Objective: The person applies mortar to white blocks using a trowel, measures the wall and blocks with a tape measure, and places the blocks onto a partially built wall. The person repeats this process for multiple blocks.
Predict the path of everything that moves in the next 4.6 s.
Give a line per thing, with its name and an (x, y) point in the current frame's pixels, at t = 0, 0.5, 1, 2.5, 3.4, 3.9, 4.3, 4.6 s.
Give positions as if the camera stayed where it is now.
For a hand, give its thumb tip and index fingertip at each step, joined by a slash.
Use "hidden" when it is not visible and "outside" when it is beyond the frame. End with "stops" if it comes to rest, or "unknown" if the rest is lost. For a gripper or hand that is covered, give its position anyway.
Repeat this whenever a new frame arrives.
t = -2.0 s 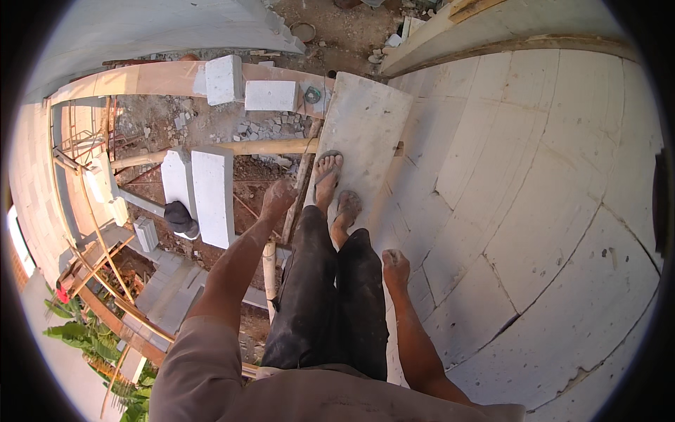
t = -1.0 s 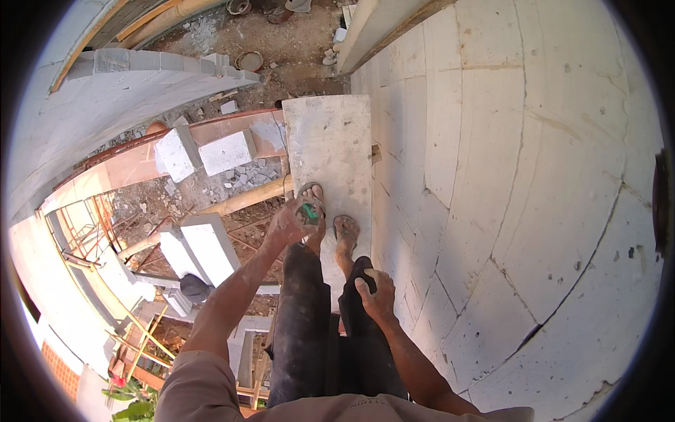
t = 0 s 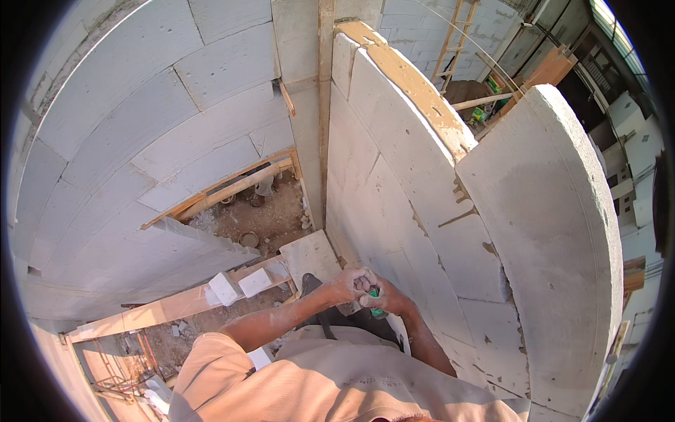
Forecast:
green and black tape measure: (376, 300) (377, 282) (423, 334) (458, 333) (448, 335) (440, 334) (431, 331) (429, 329)
left hand: (369, 297)/(373, 286) (370, 281)/(366, 277) (336, 104)/(335, 101) (356, 20)/(364, 26) stops
right hand: (361, 306)/(355, 276) (358, 291)/(365, 259) (410, 342)/(418, 337) (490, 296)/(471, 319) (481, 297)/(460, 318) (476, 296)/(453, 316) (467, 294)/(444, 313) (465, 293)/(441, 311)

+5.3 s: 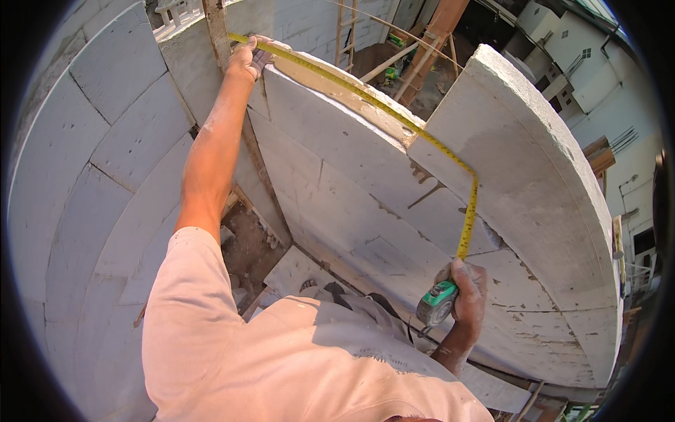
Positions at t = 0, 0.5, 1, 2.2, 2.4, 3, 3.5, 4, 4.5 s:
green and black tape measure: (437, 303) (420, 302) (408, 299) (404, 295) (427, 310) (381, 325) (346, 311) (312, 335) (322, 351)
left hand: (250, 36)/(259, 39) (250, 36)/(258, 38) (251, 36)/(257, 38) (271, 23)/(274, 25) (296, 16)/(312, 27) (152, 359)/(154, 351) (300, 365)/(306, 358) (314, 374)/(316, 366) (347, 374)/(342, 363)
right hand: (458, 261)/(443, 283) (444, 263)/(426, 282) (435, 260)/(413, 277) (424, 271)/(411, 281) (445, 286)/(435, 295) (374, 283)/(380, 283) (333, 315)/(336, 302) (310, 350)/(307, 336) (335, 365)/(323, 354)

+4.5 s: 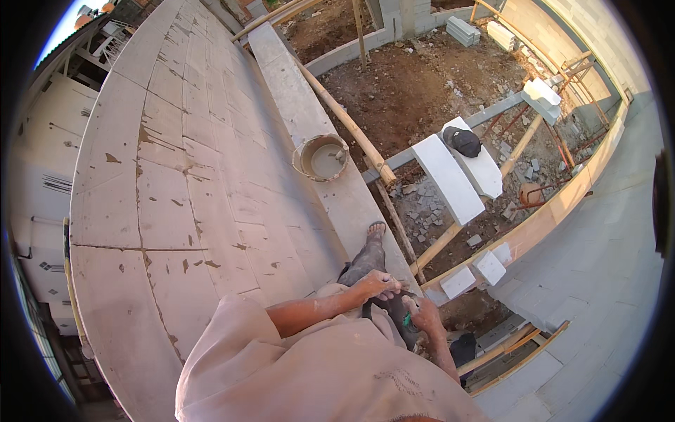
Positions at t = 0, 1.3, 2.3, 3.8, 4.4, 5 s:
green and black tape measure: (407, 318) (435, 263) (466, 235) (471, 233) (475, 252) (447, 203)
long white block: (447, 179) (447, 179) (450, 179) (449, 183) (434, 193) (388, 202)
left hand: (399, 279)/(397, 288) (370, 187)/(365, 191) (419, 152)/(411, 144) (419, 147)/(412, 148) (406, 163)/(397, 165) (335, 215)/(332, 222)
right hand: (404, 297)/(409, 306) (433, 253)/(435, 255) (471, 224)/(467, 224) (476, 219)/(473, 221) (475, 236)/(475, 239) (438, 195)/(437, 196)

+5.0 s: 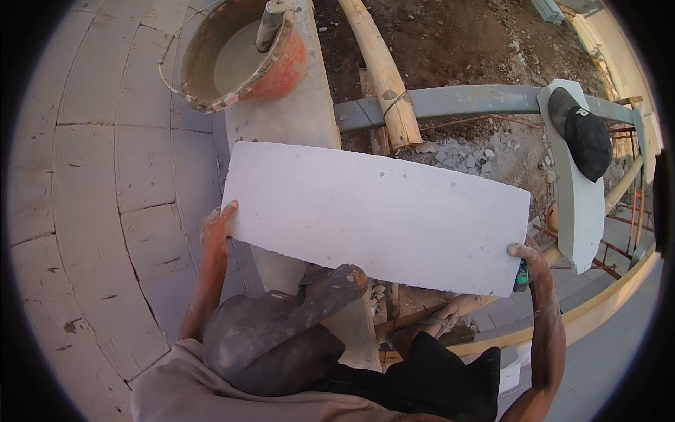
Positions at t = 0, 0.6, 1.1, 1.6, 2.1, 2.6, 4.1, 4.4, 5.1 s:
green and black tape measure: (521, 276) (494, 184) (500, 180) (511, 142) (483, 163) (454, 183) (260, 268) (203, 263) (195, 245)
long white block: (374, 218) (323, 177) (318, 177) (311, 182) (330, 170) (334, 169) (302, 199) stops
left hand: (234, 200)/(233, 207) (209, 206)/(213, 219) (207, 202)/(228, 200) (221, 230)/(219, 232) (220, 200)/(206, 191) (212, 197)/(202, 190) (266, 260)/(272, 221) (224, 254)/(225, 249) (209, 230)/(210, 231)
right hand: (513, 250)/(502, 234) (478, 157)/(467, 154) (486, 129)/(468, 139) (474, 103)/(485, 103) (457, 110)/(475, 126) (443, 132)/(458, 151) (260, 264)/(271, 253) (290, 177)/(303, 178) (294, 142)/(303, 135)

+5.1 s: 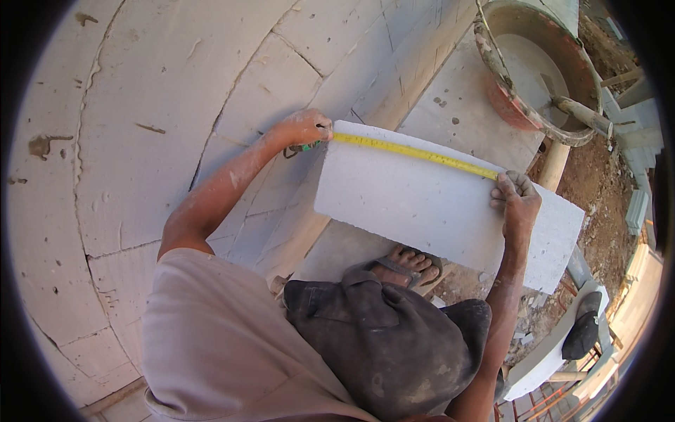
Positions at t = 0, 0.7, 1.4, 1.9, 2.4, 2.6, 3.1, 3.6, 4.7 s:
left hand: (330, 137)/(324, 137) (331, 131)/(324, 131) (324, 135)/(318, 130) (319, 130)/(310, 130) (319, 133)/(316, 131) (319, 131)/(319, 134) (320, 131)/(322, 132) (326, 132)/(326, 129) (318, 126)/(316, 129)
right hand: (501, 175)/(504, 174) (547, 191)/(546, 191) (563, 202)/(559, 202) (557, 201)/(553, 202) (554, 200)/(553, 200) (554, 200)/(552, 201) (553, 200)/(550, 203) (556, 201)/(554, 203) (553, 200)/(556, 189)

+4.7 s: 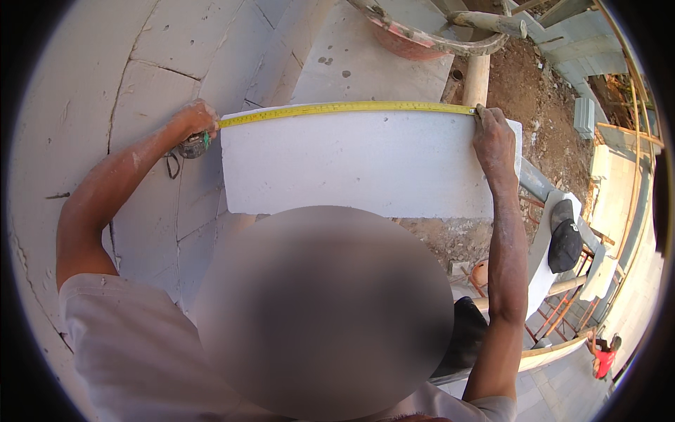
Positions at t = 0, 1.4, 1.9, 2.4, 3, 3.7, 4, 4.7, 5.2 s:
green and black tape measure: (194, 143) (209, 140) (208, 168) (209, 193) (197, 217) (195, 246) (242, 234) (345, 88) (345, 88)
wooden-handled trowel: (472, 20) (472, 20) (472, 20) (472, 20) (472, 20) (472, 20) (472, 20) (454, 18) outside
left hand: (214, 128)/(214, 132) (220, 130)/(222, 125) (220, 163)/(225, 156) (220, 182)/(223, 181) (214, 198)/(212, 202) (220, 230)/(216, 233) (302, 199)/(295, 209) (388, 68)/(376, 62) outside
right hand: (481, 121)/(481, 109) (484, 130)/(480, 117) (484, 154)/(480, 141) (482, 178)/(479, 168) (471, 207)/(471, 197) (465, 247)/(468, 240) (482, 225)/(487, 210) (467, 26)/(468, 23) (548, 47)/(553, 33)

